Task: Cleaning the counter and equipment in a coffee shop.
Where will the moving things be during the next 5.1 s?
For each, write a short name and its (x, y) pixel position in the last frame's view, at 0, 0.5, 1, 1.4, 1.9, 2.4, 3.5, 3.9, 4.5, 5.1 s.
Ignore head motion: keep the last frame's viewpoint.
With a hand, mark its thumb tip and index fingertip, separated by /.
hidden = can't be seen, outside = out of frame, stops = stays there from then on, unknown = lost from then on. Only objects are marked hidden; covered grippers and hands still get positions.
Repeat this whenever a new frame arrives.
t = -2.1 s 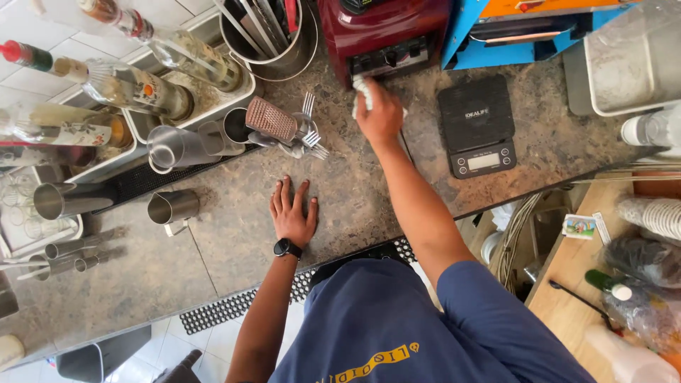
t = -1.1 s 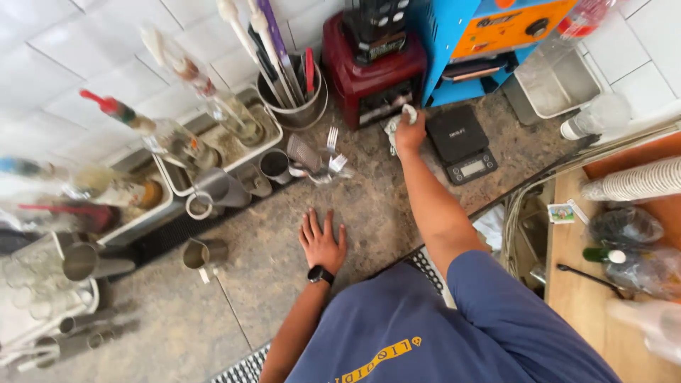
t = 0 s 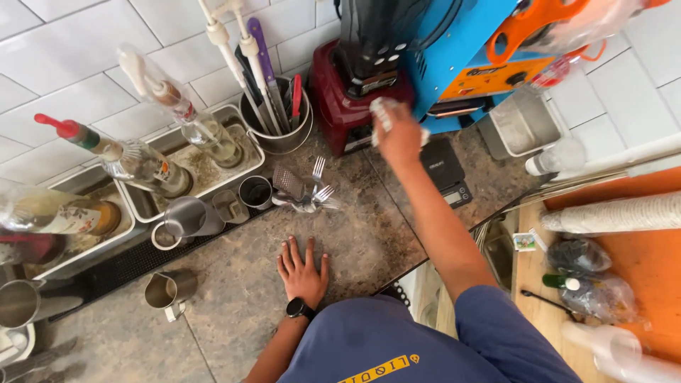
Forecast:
white checked cloth: (383, 117) (384, 122) (413, 67) (408, 48) (368, 106) (382, 95) (373, 93) (354, 103) (377, 113) (382, 112)
right hand: (376, 120)/(380, 105) (382, 119)/(377, 106) (417, 52)/(425, 45) (414, 27)/(421, 31) (360, 114)/(356, 102) (384, 88)/(393, 75) (368, 94)/(372, 74) (348, 110)/(345, 97) (333, 103)/(334, 99) (337, 103)/(336, 99)

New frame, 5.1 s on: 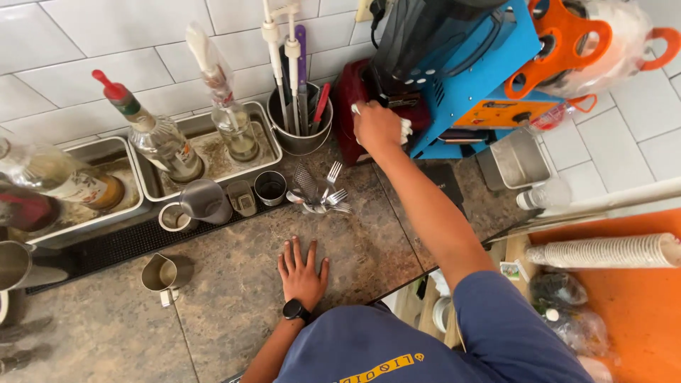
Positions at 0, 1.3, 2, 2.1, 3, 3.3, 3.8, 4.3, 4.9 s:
white checked cloth: (400, 128) (410, 135) (415, 130) (408, 127) (384, 176) (375, 139) (417, 139) (378, 133) (397, 128)
right hand: (359, 114)/(357, 111) (370, 128)/(367, 117) (373, 128)/(366, 120) (366, 122)/(360, 112) (372, 171)/(372, 166) (370, 135)/(368, 123) (417, 130)/(420, 117) (371, 134)/(369, 121) (360, 118)/(359, 114)

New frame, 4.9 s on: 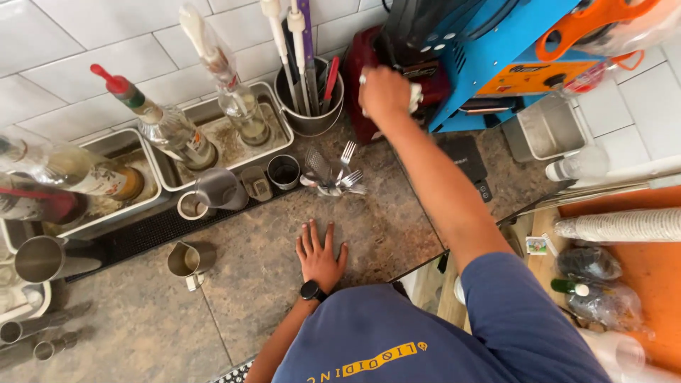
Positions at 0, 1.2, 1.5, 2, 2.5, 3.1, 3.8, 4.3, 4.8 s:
white checked cloth: (411, 96) (402, 104) (426, 94) (426, 94) (426, 87) (426, 95) (411, 94) (436, 95) (425, 103)
left hand: (346, 244)/(329, 223) (344, 239)/(329, 218) (345, 238)/(328, 218) (349, 240)/(334, 218) (355, 242)/(340, 221) stops
right hand: (370, 87)/(369, 83) (397, 101)/(397, 83) (433, 79)/(434, 70) (431, 75)/(429, 74) (429, 74)/(433, 65) (418, 94)/(415, 81) (405, 92)/(401, 78) (434, 88)/(435, 72) (430, 94)/(433, 78)

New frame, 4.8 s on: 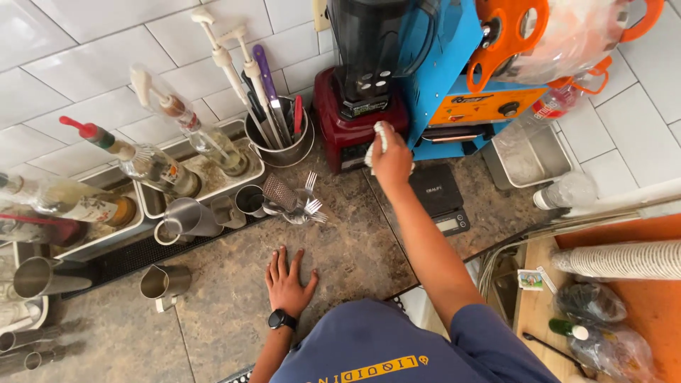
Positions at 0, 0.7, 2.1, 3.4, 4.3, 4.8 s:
white checked cloth: (377, 145) (386, 230) (365, 214) (240, 314) (243, 298) (238, 288)
left hand: (315, 272)/(300, 250) (318, 268)/(304, 247) (311, 271)/(298, 250) (128, 366)/(111, 351) (126, 364)/(107, 345) (132, 366)/(113, 348)
right hand: (381, 137)/(383, 122) (418, 201)/(386, 207) (344, 224)/(351, 197) (222, 330)/(225, 298) (221, 304)/(234, 276) (217, 296)/(223, 269)

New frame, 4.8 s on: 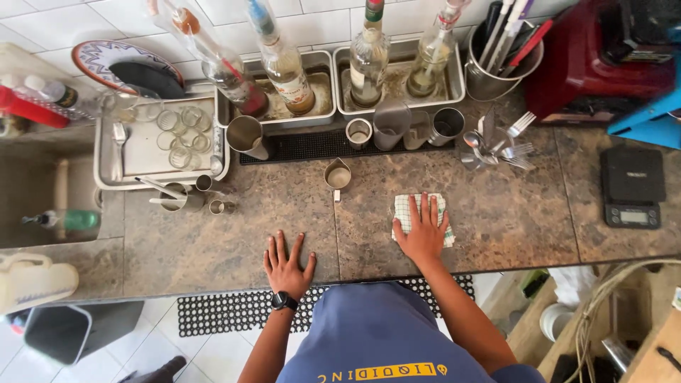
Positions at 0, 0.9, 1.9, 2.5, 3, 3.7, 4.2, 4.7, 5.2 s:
white checked cloth: (421, 219) (415, 191) (363, 238) (387, 224) (362, 233) (354, 229) (229, 252) (251, 251) (227, 252)
translucent plastic measuring jug: (34, 283) (34, 283) (34, 283) (34, 283) (34, 283) (34, 283) (2, 275) (51, 255) (69, 215)
left hand: (315, 254)/(303, 234) (314, 251)/(304, 231) (282, 245)/(277, 242) (275, 243)/(269, 243) (277, 238)/(270, 237) (203, 278)/(205, 277) (60, 283)/(14, 282) (101, 265)/(77, 245) (146, 254)/(117, 235)
right hand: (396, 220)/(411, 197) (390, 199)/(398, 173) (341, 236)/(365, 214) (367, 217)/(389, 201) (344, 235)/(356, 210) (335, 217)/(358, 203) (219, 253)/(226, 232) (239, 252)/(250, 229) (214, 259)/(222, 234)

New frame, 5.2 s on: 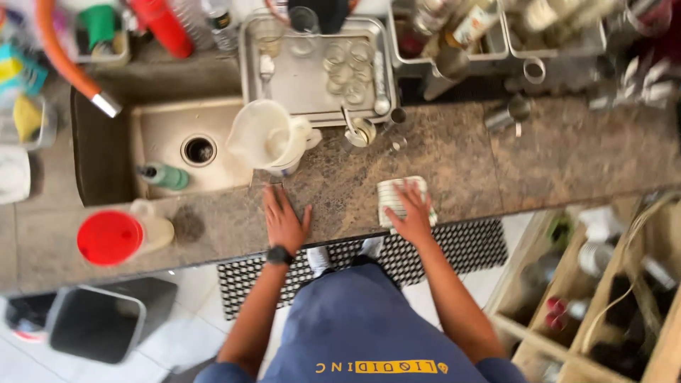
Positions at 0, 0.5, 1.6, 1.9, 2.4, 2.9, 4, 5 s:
white checked cloth: (404, 201) (451, 182) (455, 194) stops
steel shaker tin: (447, 71) (447, 71) (511, 72) (525, 65) (525, 65) (525, 65) (525, 65) hidden
larger steel jigger: (395, 118) (395, 118) (395, 118) (395, 118) (447, 107) (462, 86) (464, 93) (464, 93)
small steel jigger: (397, 144) (397, 144) (397, 144) (397, 144) (433, 165) (480, 158) (481, 73) (474, 78)
left hand: (312, 206)/(277, 185) (312, 211)/(296, 189) (401, 177)/(395, 161) (411, 142)/(411, 108) (449, 120)/(453, 96) (457, 99)/(462, 65) (430, 185)/(430, 166) (431, 183)/(431, 164)
right hand: (383, 209)/(392, 184) (433, 180)/(448, 161) (468, 96)/(499, 81) (414, 162)/(429, 133) (427, 174)/(434, 157) (474, 165)/(488, 144) (479, 80)/(486, 58) (473, 86)/(475, 62)

